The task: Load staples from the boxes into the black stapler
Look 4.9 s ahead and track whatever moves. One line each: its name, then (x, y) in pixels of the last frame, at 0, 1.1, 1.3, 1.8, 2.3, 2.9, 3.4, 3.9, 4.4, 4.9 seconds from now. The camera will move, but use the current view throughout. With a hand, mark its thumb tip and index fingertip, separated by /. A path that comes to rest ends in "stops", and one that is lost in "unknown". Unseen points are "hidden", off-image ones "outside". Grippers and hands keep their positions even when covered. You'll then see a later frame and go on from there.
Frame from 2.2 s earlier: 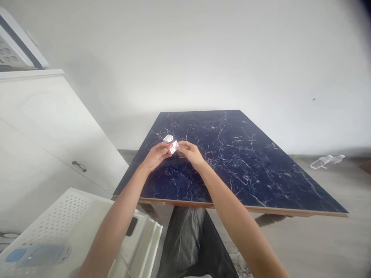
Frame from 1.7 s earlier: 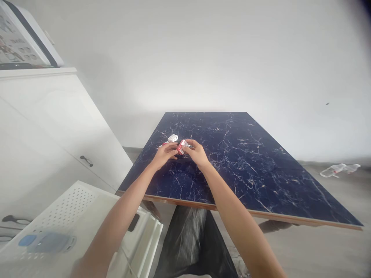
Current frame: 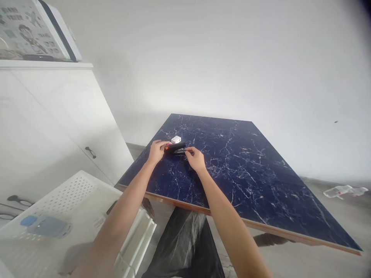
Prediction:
red and white staple box: hidden hidden hidden (159, 143) (160, 144) (166, 144) (167, 144) (166, 143) (165, 141) (162, 142)
left hand: (162, 147)/(169, 142) (167, 148)/(172, 145) (167, 149)/(172, 145) (173, 160)/(174, 145) (158, 150)/(164, 143) (165, 148)/(172, 141) (169, 146)/(172, 140) (166, 143)/(169, 140) (165, 141)/(170, 139) (166, 146)/(172, 141)
right hand: (187, 152)/(185, 151) (190, 154)/(190, 148) (193, 154)/(197, 145) (190, 152)/(194, 141) (190, 153)/(189, 143) stops

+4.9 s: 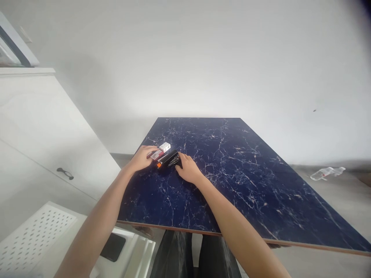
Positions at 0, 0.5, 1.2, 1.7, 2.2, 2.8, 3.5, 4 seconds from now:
black stapler with orange button: (169, 160) (175, 164) (176, 166) (170, 165) stops
red and white staple box: (148, 154) (145, 155) (148, 153) (151, 151) (156, 158) (160, 164) (166, 159) (158, 150)
left hand: (154, 158)/(160, 151) (167, 169)/(170, 167) (154, 154)/(155, 146) (154, 154)/(155, 145) (157, 163)/(163, 154) (162, 170)/(171, 158) (163, 162)/(169, 156) (158, 156)/(160, 150)
right hand: (179, 165)/(178, 152) (182, 163)/(180, 152) (181, 155)/(181, 155) (180, 156)/(179, 151) (182, 160)/(183, 147) (180, 166)/(178, 151) (175, 169)/(175, 155) (175, 168)/(176, 155)

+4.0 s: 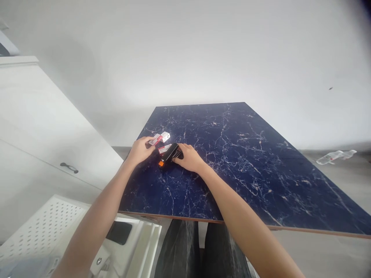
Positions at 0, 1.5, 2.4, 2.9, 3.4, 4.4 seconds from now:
black stapler with orange button: (169, 156) (170, 155) (170, 155) (170, 156) (170, 155) (188, 148)
red and white staple box: (155, 141) (161, 144) (161, 143) (159, 147) (157, 148) (167, 144)
left hand: (155, 147)/(157, 140) (163, 150)/(163, 142) (165, 150)/(160, 147) (162, 153)/(158, 149) (162, 154)/(157, 151) (167, 152)/(160, 148)
right hand: (174, 158)/(174, 145) (174, 157)/(175, 147) (175, 157)/(175, 148) (175, 157)/(175, 149) (173, 163)/(173, 144) (194, 154)/(192, 144)

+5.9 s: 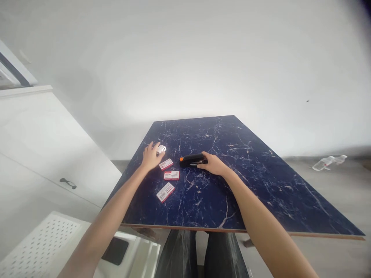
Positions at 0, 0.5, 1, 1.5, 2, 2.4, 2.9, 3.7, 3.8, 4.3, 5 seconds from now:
black stapler with orange button: (192, 161) (193, 162) (189, 160) (190, 160) (184, 163) hidden hidden (184, 166) stops
red and white staple box: (172, 175) (172, 175) (172, 175) (175, 181) (182, 175) (180, 164) (181, 163) (177, 162) (177, 161) (179, 160) (182, 161)
small white box: (161, 150) (173, 168) (170, 164) stops
left hand: (165, 154)/(162, 146) (175, 172)/(179, 165) (176, 166)/(179, 156) (181, 164)/(184, 156) (177, 164)/(179, 157) (177, 164)/(185, 159) (177, 165)/(181, 159) (174, 162)/(175, 158) (174, 161)/(176, 158) (175, 160)/(177, 156) (181, 164)/(183, 159)
right hand: (199, 166)/(200, 161) (199, 167)/(200, 161) (188, 172)/(187, 169) (188, 186)/(185, 180) (194, 184)/(190, 177) (191, 172)/(186, 163) (190, 166)/(189, 159) (191, 165)/(189, 164) (192, 163)/(190, 164) (194, 161)/(190, 162) (198, 150)/(201, 150)

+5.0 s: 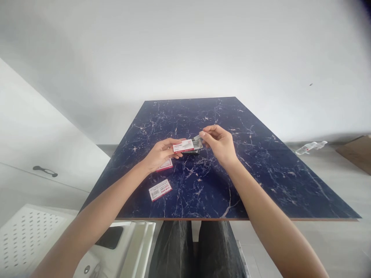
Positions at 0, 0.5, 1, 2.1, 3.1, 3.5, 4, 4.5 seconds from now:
red and white staple box: (183, 146) (184, 144) (186, 148) (185, 174) stops
silver strip of staples: (198, 138) hidden hidden (211, 143) (218, 144) (216, 138) (206, 141) (211, 141)
left hand: (180, 149)/(182, 143) (179, 149)/(180, 141) (179, 151)/(185, 139) (170, 143)/(174, 145) stops
right hand: (202, 132)/(204, 132) (200, 134)/(199, 141) (195, 142)/(191, 149) (206, 146)/(208, 147) (222, 144)/(215, 137) (218, 141)/(215, 140) (208, 140)/(206, 142) (214, 135)/(213, 131)

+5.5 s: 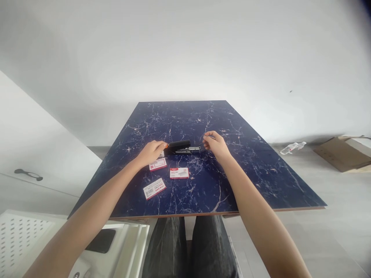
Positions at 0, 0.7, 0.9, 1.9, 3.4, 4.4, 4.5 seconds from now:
silver strip of staples: (202, 141) (197, 144) (194, 146) hidden hidden hidden hidden
left hand: (166, 144)/(168, 148) (166, 144)/(168, 149) (166, 144)/(168, 149) (166, 144)/(167, 150) (169, 154)/(170, 145) stops
right hand: (204, 137)/(205, 138) (196, 144)/(196, 142) (194, 149)/(193, 146) stops

